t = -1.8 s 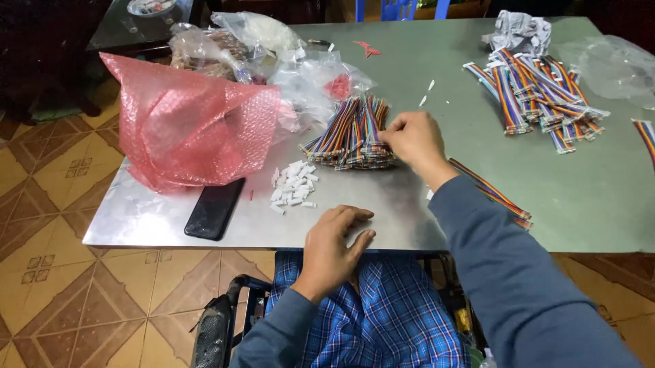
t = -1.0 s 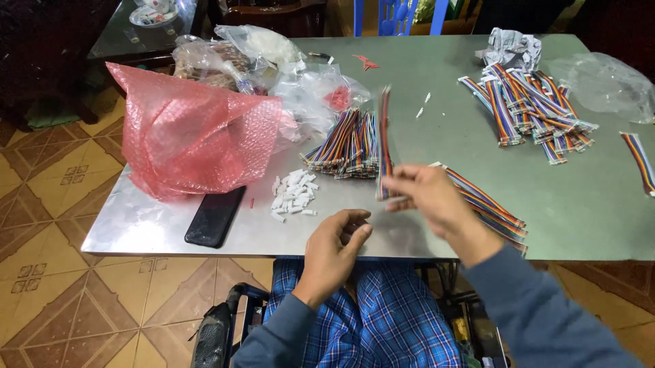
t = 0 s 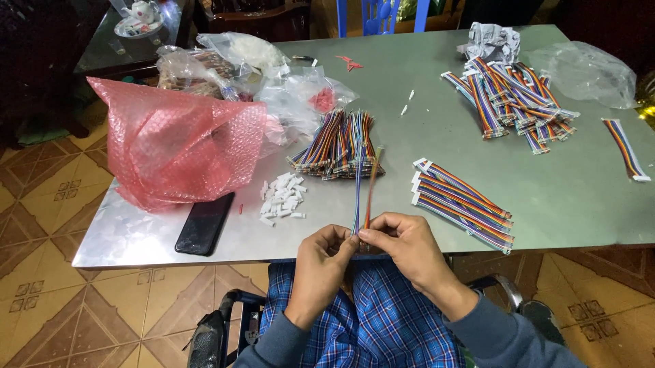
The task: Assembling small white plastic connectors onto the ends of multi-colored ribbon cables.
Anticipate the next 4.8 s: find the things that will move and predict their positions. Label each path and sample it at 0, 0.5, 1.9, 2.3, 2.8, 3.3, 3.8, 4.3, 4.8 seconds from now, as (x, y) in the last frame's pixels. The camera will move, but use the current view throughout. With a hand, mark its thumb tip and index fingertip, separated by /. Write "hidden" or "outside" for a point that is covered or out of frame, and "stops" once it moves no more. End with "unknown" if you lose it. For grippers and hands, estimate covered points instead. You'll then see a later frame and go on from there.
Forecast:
rainbow ribbon cable: (363, 194) (379, 208) (382, 291) (383, 276) (403, 259) (411, 258) (408, 259) (407, 258) (418, 271)
small white plastic connector: hidden hidden hidden hidden hidden (343, 226) (352, 223) (355, 228) (360, 233)
left hand: (357, 236)/(358, 246) (365, 245)/(366, 259) (362, 244)/(355, 252) (345, 236)/(341, 250) (304, 214)/(304, 214) (346, 224)/(348, 224) (348, 223)/(357, 209) (352, 227)/(361, 214) (355, 232)/(364, 219)
right hand: (359, 233)/(359, 237) (358, 242)/(357, 240) (351, 258)/(366, 268) (348, 245)/(349, 252) (367, 231)/(368, 234) (369, 229)/(380, 241) (361, 233)/(374, 247) (365, 237)/(371, 247) (367, 239)/(376, 250)

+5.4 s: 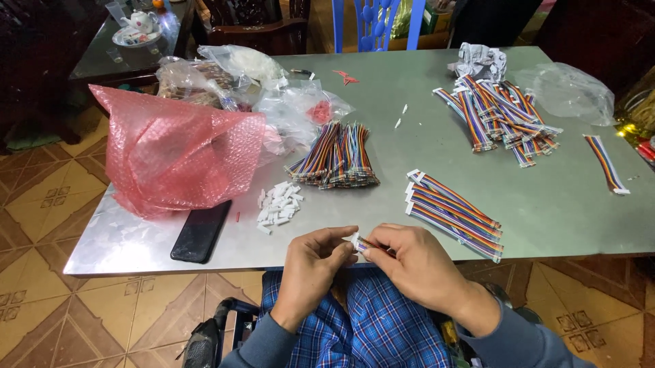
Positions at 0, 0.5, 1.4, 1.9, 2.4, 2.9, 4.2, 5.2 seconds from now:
rainbow ribbon cable: (381, 248) (396, 260) (387, 252) (376, 244) (397, 259) (361, 222) (382, 306) (401, 291)
small white plastic connector: (355, 240) (357, 239) (356, 239) (357, 235) (366, 214) (348, 168) hidden (352, 258)
left hand: (353, 244)/(359, 229) (356, 243)/(361, 228) (354, 243)/(359, 230) (354, 234)/(356, 249) (344, 233)/(351, 230) (369, 265)/(363, 277) (366, 254)/(356, 263) (348, 251)/(352, 243)
right hand: (364, 251)/(371, 261) (366, 246)/(368, 258) (360, 244)/(361, 255) (357, 247)/(359, 259) (368, 224)/(363, 232) (358, 259)/(360, 266) (361, 268)/(369, 277) (367, 249)/(364, 254)

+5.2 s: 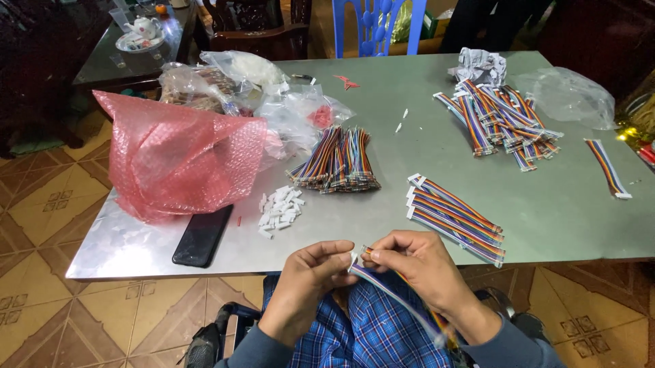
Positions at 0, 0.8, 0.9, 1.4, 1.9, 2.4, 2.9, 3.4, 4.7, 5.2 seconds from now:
rainbow ribbon cable: (403, 296) (409, 300) (410, 300) (417, 300) (412, 301) (396, 283) (386, 272) (407, 269) hidden (450, 213)
small white plastic connector: (353, 263) (355, 254) (355, 254) (362, 253) (360, 249) (359, 251) (362, 250) (358, 234) hidden (398, 191)
rainbow ribbon cable: hidden hidden hidden hidden hidden hidden hidden hidden (355, 158) (366, 199)
left hand: (350, 256)/(353, 248) (350, 249)/(354, 243) (351, 248)/(355, 244) (360, 259)/(363, 249) (360, 256)/(359, 246) (358, 255)/(360, 246) (361, 250)/(363, 245) (356, 226)/(363, 236) (349, 234)/(353, 237) (359, 244)/(358, 251)
right hand: (369, 254)/(366, 259) (365, 256)/(364, 265) (366, 255)/(364, 263) (372, 258)/(377, 268) (369, 256)/(364, 262) (364, 255)/(366, 270) (367, 257)/(363, 268) (369, 246)/(374, 258) (376, 176)/(376, 174) (362, 237)/(369, 245)

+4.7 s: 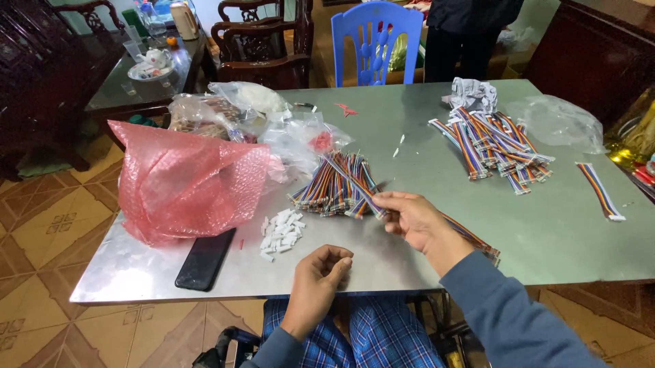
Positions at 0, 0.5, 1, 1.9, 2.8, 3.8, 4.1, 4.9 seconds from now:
rainbow ribbon cable: (353, 184) (364, 224) (362, 236) (382, 275) (382, 338) (403, 302) (404, 301) (389, 279)
left hand: (349, 258)/(352, 261) (357, 267)/(357, 275) (359, 276)/(358, 288) (367, 318)/(363, 326) (362, 291)/(354, 299) (264, 258)/(267, 255) (262, 271)/(273, 260) (355, 267)/(361, 255)
right hand: (374, 201)/(373, 199) (361, 261)/(367, 268) (362, 274)/(365, 283) (367, 276)/(372, 278) (355, 310)/(377, 310) (373, 278)/(374, 283) (372, 277)/(373, 284) (370, 276)/(366, 282)

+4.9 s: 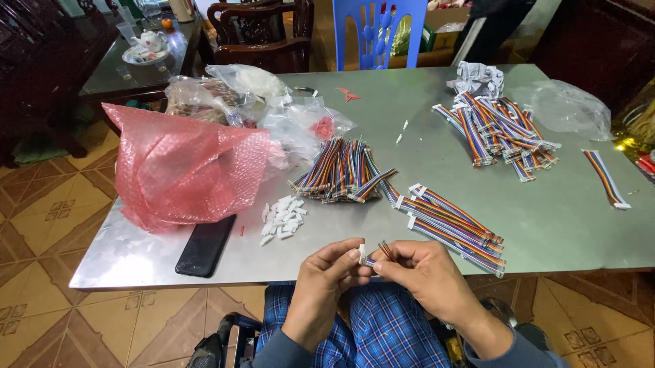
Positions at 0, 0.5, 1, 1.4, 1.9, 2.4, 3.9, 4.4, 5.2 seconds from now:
rainbow ribbon cable: (394, 266) (396, 267) (391, 271) (393, 267) (391, 267) (391, 264) (401, 286) (364, 240) (366, 240)
small white plastic connector: (362, 254) (364, 256) (366, 260) (366, 261) (363, 257) (363, 254) (375, 239) (349, 188) (360, 189)
left hand: (359, 253)/(365, 241) (362, 255)/(366, 245) (365, 265)/(369, 251) (365, 264)/(367, 252) (360, 259)/(365, 249) (360, 257)/(366, 250) (363, 256)/(371, 260) (382, 288)/(378, 299) (376, 291)/(366, 299)
right hand: (374, 262)/(370, 269) (375, 263)/(384, 279) (377, 271)/(380, 282) (376, 264)/(381, 279) (371, 268)/(377, 278) (370, 262)/(367, 271) (377, 253)/(375, 257) (366, 276)/(365, 278) (361, 275)/(365, 284)

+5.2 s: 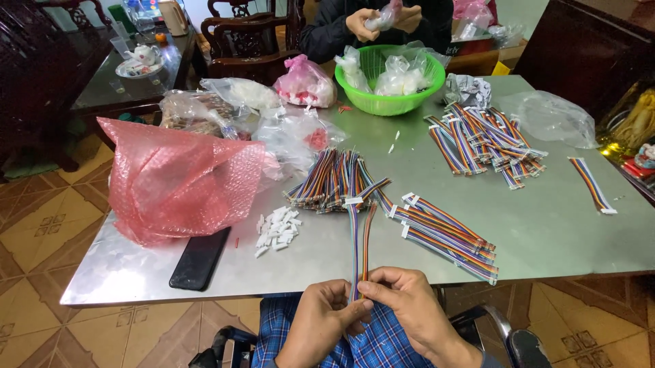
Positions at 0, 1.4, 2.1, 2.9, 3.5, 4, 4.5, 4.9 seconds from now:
rainbow ribbon cable: (360, 250) (391, 331) (401, 320) (407, 326) (409, 329) (413, 328) (396, 309) (393, 307)
small white plastic connector: (354, 200) hidden (350, 286) (354, 282) (358, 282) stops
left hand: (372, 301)/(362, 309) (361, 279)/(356, 290) (355, 284)/(357, 280) (350, 277)/(356, 271) (355, 278)/(360, 274) (362, 287)/(362, 273) stops
right hand: (357, 285)/(360, 294) (360, 292)/(367, 300) (371, 274)/(373, 283) (367, 281)/(360, 287) (370, 282)/(368, 289) (375, 281)/(375, 292) (370, 284)/(371, 296) (367, 282)/(366, 295)

